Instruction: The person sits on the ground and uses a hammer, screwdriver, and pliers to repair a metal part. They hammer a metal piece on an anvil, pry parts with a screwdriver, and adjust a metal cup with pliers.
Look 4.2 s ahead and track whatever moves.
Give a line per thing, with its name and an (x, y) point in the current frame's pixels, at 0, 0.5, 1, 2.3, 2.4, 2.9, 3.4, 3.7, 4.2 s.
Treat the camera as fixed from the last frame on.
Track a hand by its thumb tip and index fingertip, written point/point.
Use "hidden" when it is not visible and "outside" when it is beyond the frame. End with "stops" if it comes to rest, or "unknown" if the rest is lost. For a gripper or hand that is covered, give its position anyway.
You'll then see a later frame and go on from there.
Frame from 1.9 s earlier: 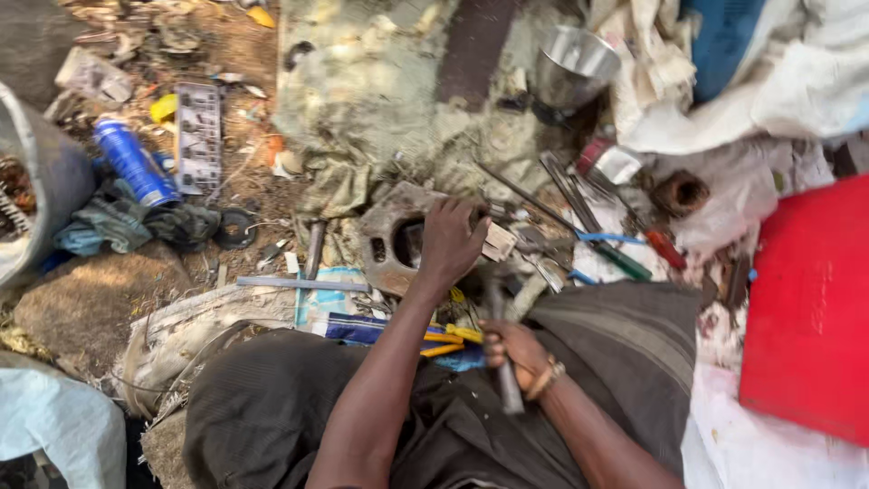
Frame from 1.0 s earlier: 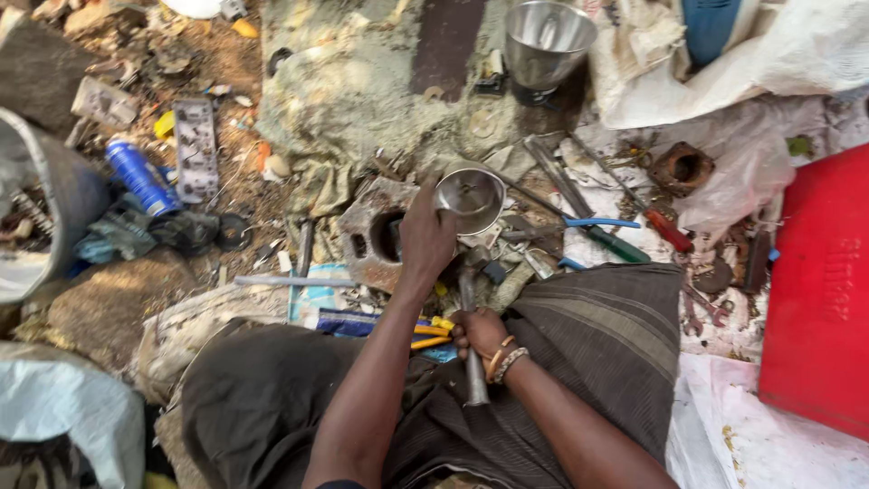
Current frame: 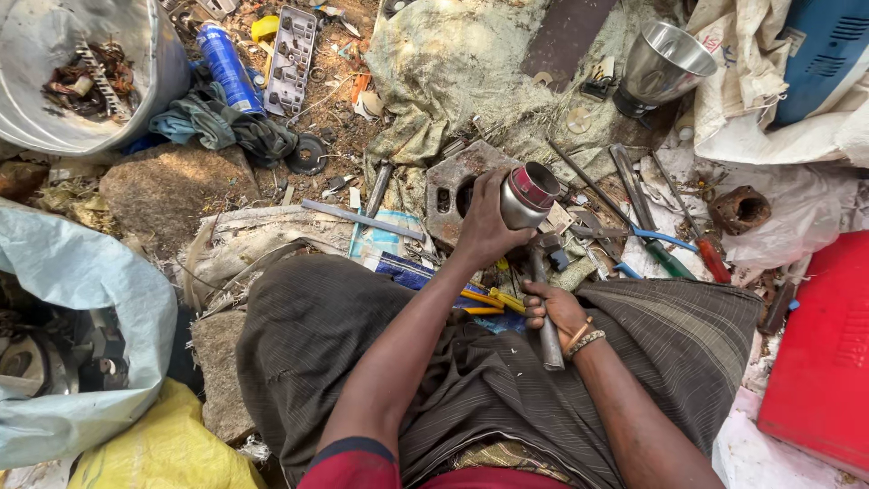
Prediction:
metal hammer: (543, 302) (627, 253) (562, 229) (663, 216) (719, 216) (726, 264) (739, 257) (616, 243) (573, 236)
small steel cup: (523, 202) (512, 207) (506, 203) (502, 202) (508, 208) (505, 199) (510, 204) (518, 209) (512, 202)
maroon plastic jar base: (535, 183) (521, 202) (519, 199) (513, 196) (520, 204) (516, 194) (521, 199) (531, 205) (523, 198)
left hand: (536, 240)/(501, 170) (518, 241)/(496, 175) (519, 236)/(491, 174) (510, 235)/(481, 171) (510, 242)/(486, 172) (510, 233)/(485, 168) (520, 238)/(490, 172) (523, 239)/(496, 175) (521, 234)/(495, 167)
right hand: (525, 278)/(525, 280) (595, 272)/(592, 278) (535, 274)/(544, 283) (578, 254)/(577, 274) (613, 255)/(603, 284) (585, 247)/(584, 257) (730, 242)/(710, 238) (560, 276)/(562, 292) (550, 253)/(557, 264)

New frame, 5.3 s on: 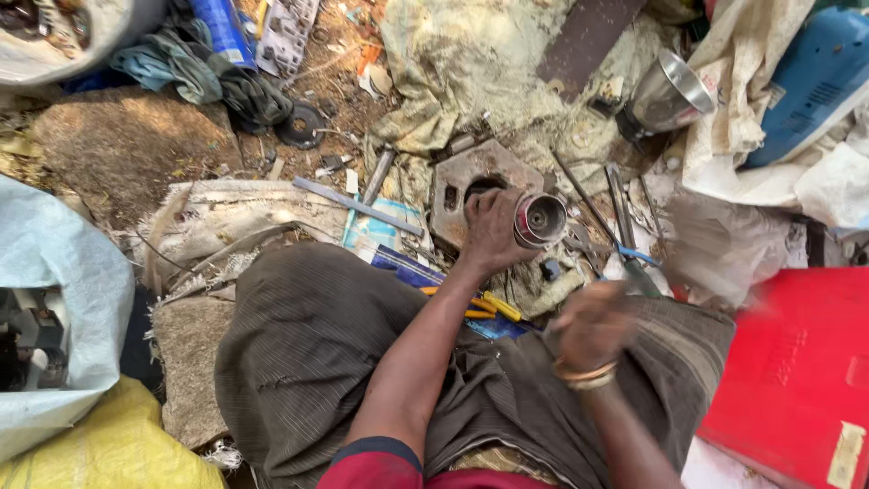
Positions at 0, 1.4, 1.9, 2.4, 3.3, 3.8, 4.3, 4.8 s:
metal hammer: (672, 272) (515, 328) stops
small steel cup: (535, 221) (480, 159) (494, 158) (281, 140) (294, 154) (383, 206) (396, 214) (440, 185)
maroon plastic jar base: (542, 217) hidden (642, 190) (493, 309) hidden hidden hidden hidden
left hand: (538, 260)/(519, 190) (481, 156)/(449, 156) (482, 152)/(473, 149) (247, 163)/(242, 137) (306, 190)/(232, 131) (330, 225)/(372, 176) (396, 243)/(365, 183) (469, 216)/(409, 160)
right hand: (602, 289)/(602, 289) (636, 193)/(652, 177) (639, 205)/(665, 180) (497, 312)/(484, 287) (521, 290)/(515, 274) (581, 326)/(571, 310) (567, 322)/(558, 310) (606, 299)/(603, 287)

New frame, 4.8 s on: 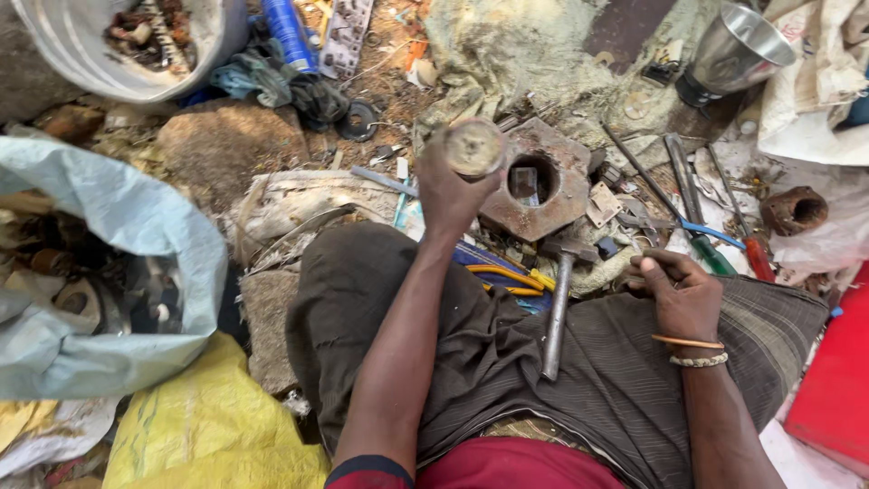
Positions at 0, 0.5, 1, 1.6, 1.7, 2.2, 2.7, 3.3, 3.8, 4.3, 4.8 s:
small steel cup: (474, 149) (302, 93) (282, 75) (315, 75) (337, 81) (491, 179) (517, 193) (517, 191) (519, 192) (521, 196) (462, 108)
short steel chisel: (429, 150) (429, 150) (416, 151) (446, 153) (487, 173) (569, 209) (568, 177) (594, 197) (605, 206) (567, 184) (619, 218)
left hand: (504, 178)/(445, 127) (312, 95)/(275, 112) (280, 72)/(262, 97) (327, 72)/(282, 88) (349, 78)/(303, 87) (499, 222)/(477, 149) (514, 234)/(514, 160) (517, 226)/(521, 163) (519, 221)/(514, 145) (515, 237)/(527, 161) (465, 116)/(436, 98)
right hand: (652, 259)/(650, 248) (656, 165)/(655, 161) (398, 138)/(415, 122) (440, 134)/(456, 127) (473, 150)/(470, 153) (551, 189)/(570, 175) (539, 170)/(565, 142) (578, 183)/(615, 161) (595, 202)/(636, 177) (556, 182)/(582, 152) (607, 224)/(617, 193)

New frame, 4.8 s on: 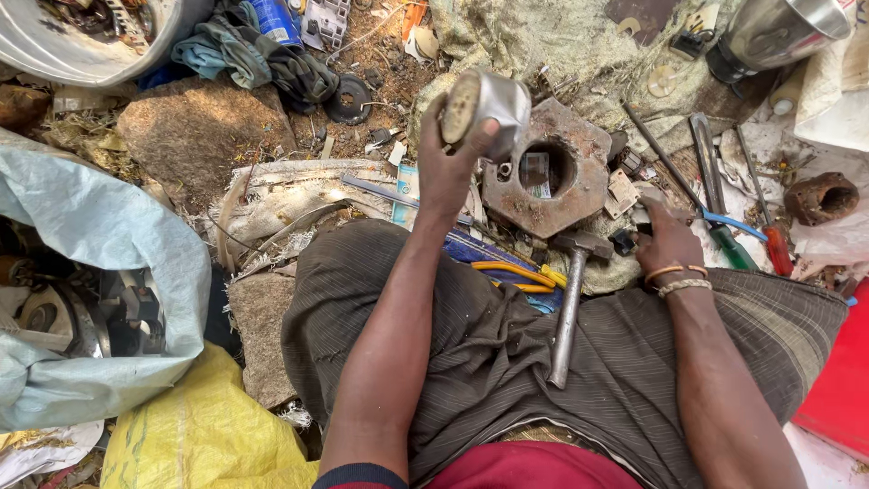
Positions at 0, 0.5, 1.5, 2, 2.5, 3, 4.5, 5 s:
small steel cup: (485, 115) (457, 88) (470, 118) (535, 210) outside hidden hidden hidden
large steel mixer jar with black base: (777, 30) (777, 30) (777, 30) (777, 30) (777, 30) (777, 30) (777, 30) (759, 56)
left hand: (492, 133)/(450, 97) (457, 93)/(427, 86) (397, 109)/(451, 85) (397, 107)/(432, 107) (275, 85)/(294, 83) (287, 99)/(305, 95) (425, 417)/(421, 449) unknown
right hand: (633, 233)/(645, 198) (541, 209)/(546, 202) (501, 132)/(522, 91) (567, 189)/(567, 173) outside (458, 211)/(460, 190) (717, 188)/(770, 128) (724, 89)/(732, 88)

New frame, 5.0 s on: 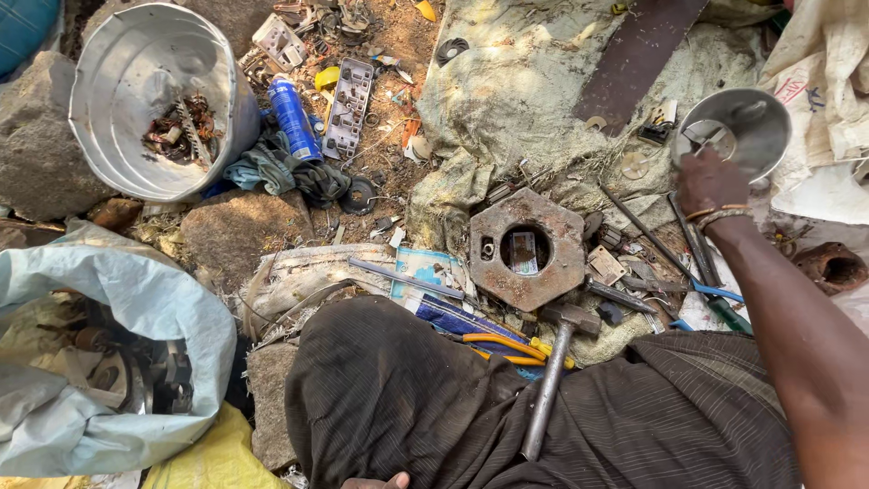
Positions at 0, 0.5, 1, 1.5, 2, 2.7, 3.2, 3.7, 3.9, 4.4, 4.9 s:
large steel mixer jar with black base: (733, 136) (686, 187) (533, 285) (462, 256) (472, 259) (463, 254) (477, 260) (498, 278) (500, 275) (499, 281) (488, 287)
yellow-handled pliers: (504, 349) (504, 349) (504, 349) (504, 349) (478, 345) (673, 343) (548, 420) (542, 369) (544, 362) (550, 365) (543, 366)
right hand: (675, 174)/(686, 172) (680, 245)/(671, 228) (549, 380)/(524, 370) (567, 348)/(569, 338) (475, 364)/(481, 354) (597, 404)/(626, 349) (509, 462)/(490, 416) (487, 395)/(503, 374) (487, 389)/(503, 349) (486, 378)/(508, 344) (493, 377)/(504, 362)

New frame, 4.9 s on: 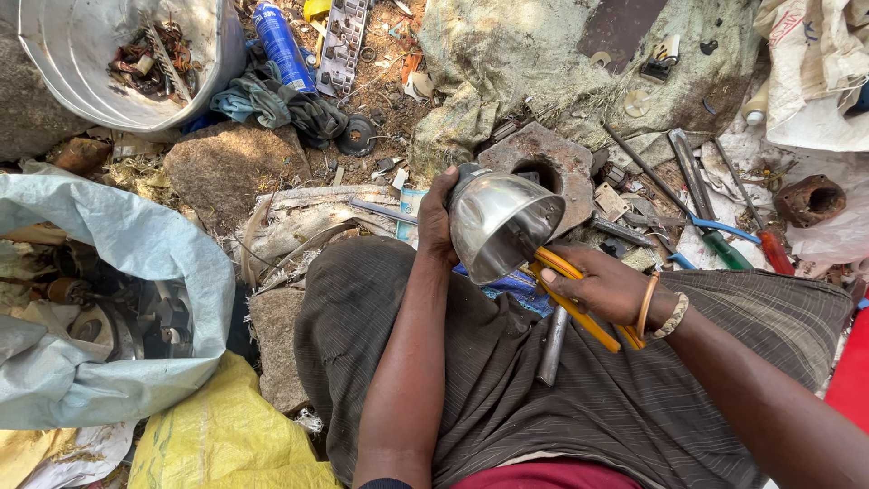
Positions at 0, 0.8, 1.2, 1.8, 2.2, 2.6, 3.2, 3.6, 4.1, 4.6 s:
large steel mixer jar with black base: (502, 221) (523, 256) (535, 267) (524, 245) (525, 243) (515, 248) (520, 246) (519, 239) (469, 199) (511, 230)
yellow-handled pliers: (570, 283) (548, 336) (568, 353) (554, 292) (560, 323) (553, 300) (556, 301) (558, 324) (544, 320) (524, 326)
left hand: (450, 169)/(471, 172) (514, 207)/(511, 205) (506, 221)/(519, 212) (507, 193)/(501, 201) (484, 195)/(487, 194) (490, 194)/(491, 200) (490, 194)/(499, 187) (485, 191)/(498, 188) (395, 174)/(417, 163) (454, 191)/(475, 189)
right hand: (543, 275)/(544, 270) (525, 314)/(525, 322) (566, 327)/(537, 341) (563, 309)/(572, 275) (551, 308)/(525, 303) (543, 320)/(550, 297) (542, 308)/(552, 288) (546, 301)/(530, 314) (528, 305)/(536, 312) (508, 244)/(507, 222)

